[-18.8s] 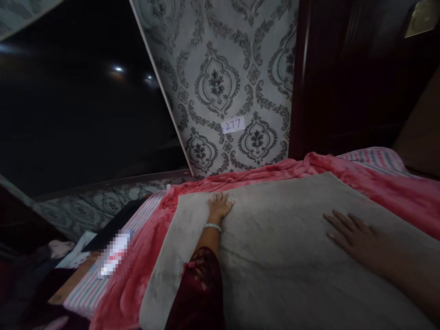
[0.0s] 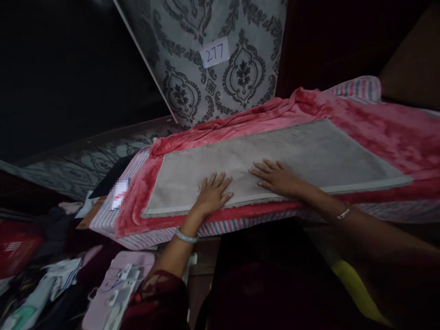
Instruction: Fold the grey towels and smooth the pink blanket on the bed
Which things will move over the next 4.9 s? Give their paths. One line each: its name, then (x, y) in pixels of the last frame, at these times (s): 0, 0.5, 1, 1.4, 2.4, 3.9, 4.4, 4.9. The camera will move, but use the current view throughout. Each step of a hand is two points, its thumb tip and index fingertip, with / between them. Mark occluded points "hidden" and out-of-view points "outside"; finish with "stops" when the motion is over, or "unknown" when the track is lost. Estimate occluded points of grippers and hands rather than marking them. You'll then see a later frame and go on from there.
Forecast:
left hand: (229, 192)/(230, 178) (241, 212)/(241, 191) (215, 213)/(219, 201) (184, 214)/(190, 206) (174, 212)/(181, 206) (168, 195)/(169, 189) (217, 186)/(215, 175) (222, 155)/(217, 148)
right hand: (257, 179)/(250, 168) (254, 207)/(244, 189) (267, 208)/(255, 197) (274, 201)/(265, 189) (283, 198)/(268, 190) (343, 166)/(334, 155) (293, 170)/(290, 160) (253, 150)/(253, 141)

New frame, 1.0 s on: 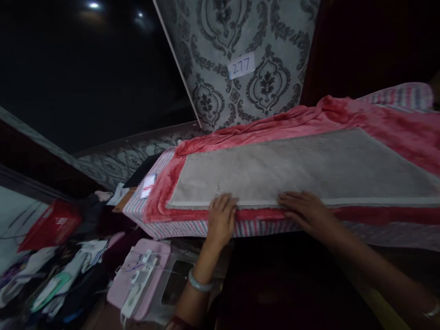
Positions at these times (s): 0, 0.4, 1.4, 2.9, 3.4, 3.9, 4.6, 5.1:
left hand: (232, 209)/(237, 199) (203, 207)/(208, 200) (194, 205)/(200, 200) (190, 188)/(191, 184) (235, 185)/(233, 175) (242, 156)/(237, 150) (242, 158)/(237, 152) (193, 166)/(188, 162)
right hand: (285, 211)/(274, 199) (294, 205)/(284, 192) (304, 203)/(287, 193) (375, 175)/(366, 163) (317, 176)/(313, 167) (273, 154)/(273, 146) (247, 164)/(245, 155) (247, 164)/(246, 156)

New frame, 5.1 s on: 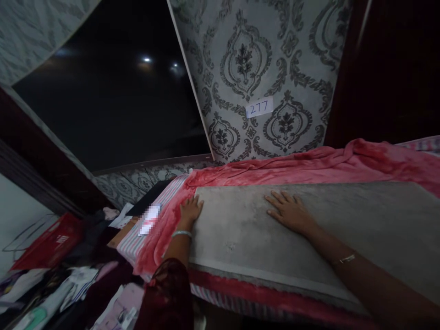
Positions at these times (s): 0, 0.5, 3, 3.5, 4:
grey towel: (296, 231) (296, 231) hidden (334, 260) hidden
left hand: (203, 201)/(198, 195) (226, 195)/(222, 188) unknown
right hand: (266, 210)/(264, 197) (268, 204)/(266, 192) (341, 221)/(334, 203) (340, 220)/(333, 203) (337, 218)/(330, 202)

